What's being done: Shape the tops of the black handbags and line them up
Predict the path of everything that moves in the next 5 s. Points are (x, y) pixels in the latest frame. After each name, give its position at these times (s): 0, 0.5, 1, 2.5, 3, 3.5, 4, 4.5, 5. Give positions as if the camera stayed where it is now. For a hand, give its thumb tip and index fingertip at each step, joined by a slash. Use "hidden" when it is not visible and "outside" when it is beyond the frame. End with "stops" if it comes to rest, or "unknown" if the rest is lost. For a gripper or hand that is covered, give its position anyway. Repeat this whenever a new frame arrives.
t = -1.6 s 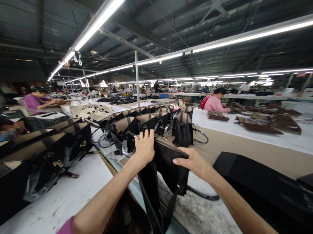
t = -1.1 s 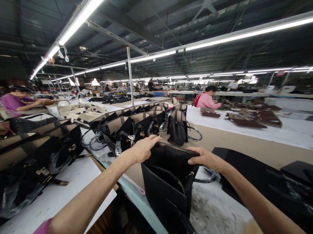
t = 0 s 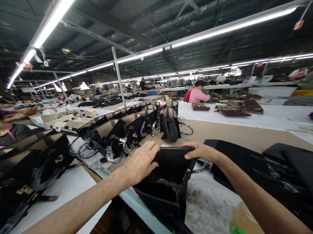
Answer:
black open handbag: (165, 183) (162, 181) (157, 178) (162, 178) (163, 180) (163, 184) (162, 179) (162, 185) (160, 183)
left hand: (157, 164)/(159, 154) (153, 157)/(153, 156) (145, 153)/(142, 153) (155, 151)/(157, 154) (156, 152)/(157, 156) (155, 151)/(157, 155) (154, 151)/(154, 155) (152, 150)/(155, 149) (144, 151)/(146, 137)
right hand: (188, 158)/(180, 152) (188, 158)/(180, 152) (180, 152)/(178, 149) (185, 147)/(183, 149) (178, 148)/(177, 151) (158, 149)/(160, 153) (188, 148)/(190, 153) (161, 150)/(161, 150) (146, 153)/(144, 153)

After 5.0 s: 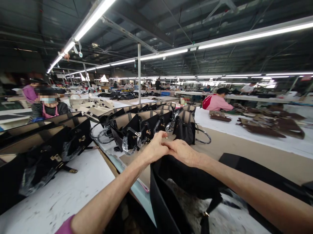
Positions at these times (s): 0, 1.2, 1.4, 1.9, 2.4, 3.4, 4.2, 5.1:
black open handbag: (179, 185) (176, 181) (178, 180) (176, 177) (182, 175) (182, 173) (181, 173) (174, 173)
left hand: (164, 149)/(167, 136) (151, 166)/(155, 159) (151, 164)/(154, 156) (151, 157)/(155, 152) (157, 155)/(166, 151) (172, 148)/(177, 148) (183, 148)/(182, 150) (160, 153)/(159, 154)
right hand: (166, 151)/(163, 151) (200, 154)/(201, 158) (199, 154)/(201, 158) (199, 154)/(202, 159) (204, 155)/(207, 161) (205, 155)/(208, 161) (193, 153)/(193, 153) (184, 147)/(186, 150)

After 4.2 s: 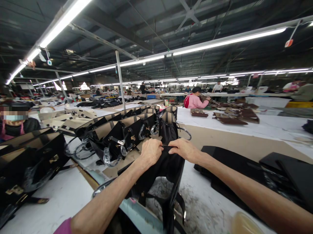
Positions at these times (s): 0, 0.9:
black open handbag: (161, 174) (154, 176)
left hand: (162, 149)/(161, 151) (139, 159)/(139, 160)
right hand: (171, 152)/(171, 152) (163, 148)/(165, 151)

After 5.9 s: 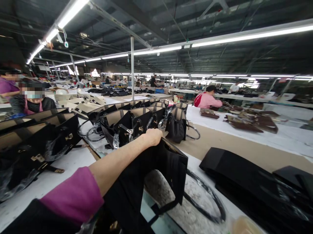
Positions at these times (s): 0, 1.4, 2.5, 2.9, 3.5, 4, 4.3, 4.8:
black open handbag: (149, 172) (167, 172) (169, 166) (164, 164) (163, 165) (160, 163) stops
left hand: (157, 140)/(160, 140) (170, 153)/(177, 152) (168, 156)/(171, 153) (161, 147)/(161, 151) (162, 148)/(160, 148) (161, 149)/(166, 131) (160, 147)/(165, 132) (159, 144)/(164, 134)
right hand: (170, 207)/(165, 197) (192, 165)/(193, 163) (190, 157)/(191, 151) (188, 157)/(188, 147) (190, 151)/(188, 149) (189, 148)/(188, 148) (192, 147)/(191, 148) (193, 147)/(191, 149)

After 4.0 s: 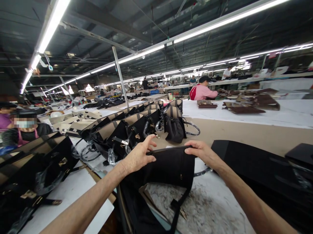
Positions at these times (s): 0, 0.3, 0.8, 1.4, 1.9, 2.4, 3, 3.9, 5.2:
black open handbag: (156, 175) (157, 175) (156, 176) (158, 174) (157, 176) (155, 177) (183, 184) (169, 178) (160, 178)
left hand: (154, 159)/(157, 137) (153, 156)/(156, 138) (151, 154)/(155, 140) (149, 153)/(154, 136) (150, 155)/(155, 137) (149, 155)/(154, 139) (156, 146)/(156, 129) (125, 175)/(127, 158) (140, 176)/(136, 157)
right hand: (186, 150)/(185, 150) (189, 148)/(188, 149) (189, 148)/(188, 150) (183, 151)/(177, 145) (179, 150)/(178, 150) (156, 152)/(161, 156) (175, 145)/(180, 149) (186, 147)/(190, 152) outside

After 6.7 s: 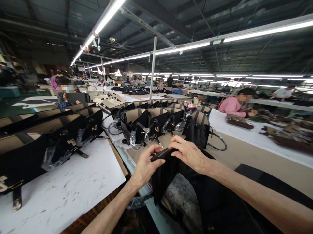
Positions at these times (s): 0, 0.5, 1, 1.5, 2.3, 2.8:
left hand: (164, 161)/(162, 150) (165, 161)/(163, 150) (165, 159)/(163, 149) (164, 158)/(165, 147) (177, 159)/(177, 149) (177, 150)/(175, 149)
right hand: (174, 153)/(170, 151) (175, 153)/(176, 157) (176, 149)/(175, 148) (176, 149)/(173, 150) (203, 160)/(200, 148) (213, 159)/(210, 160)

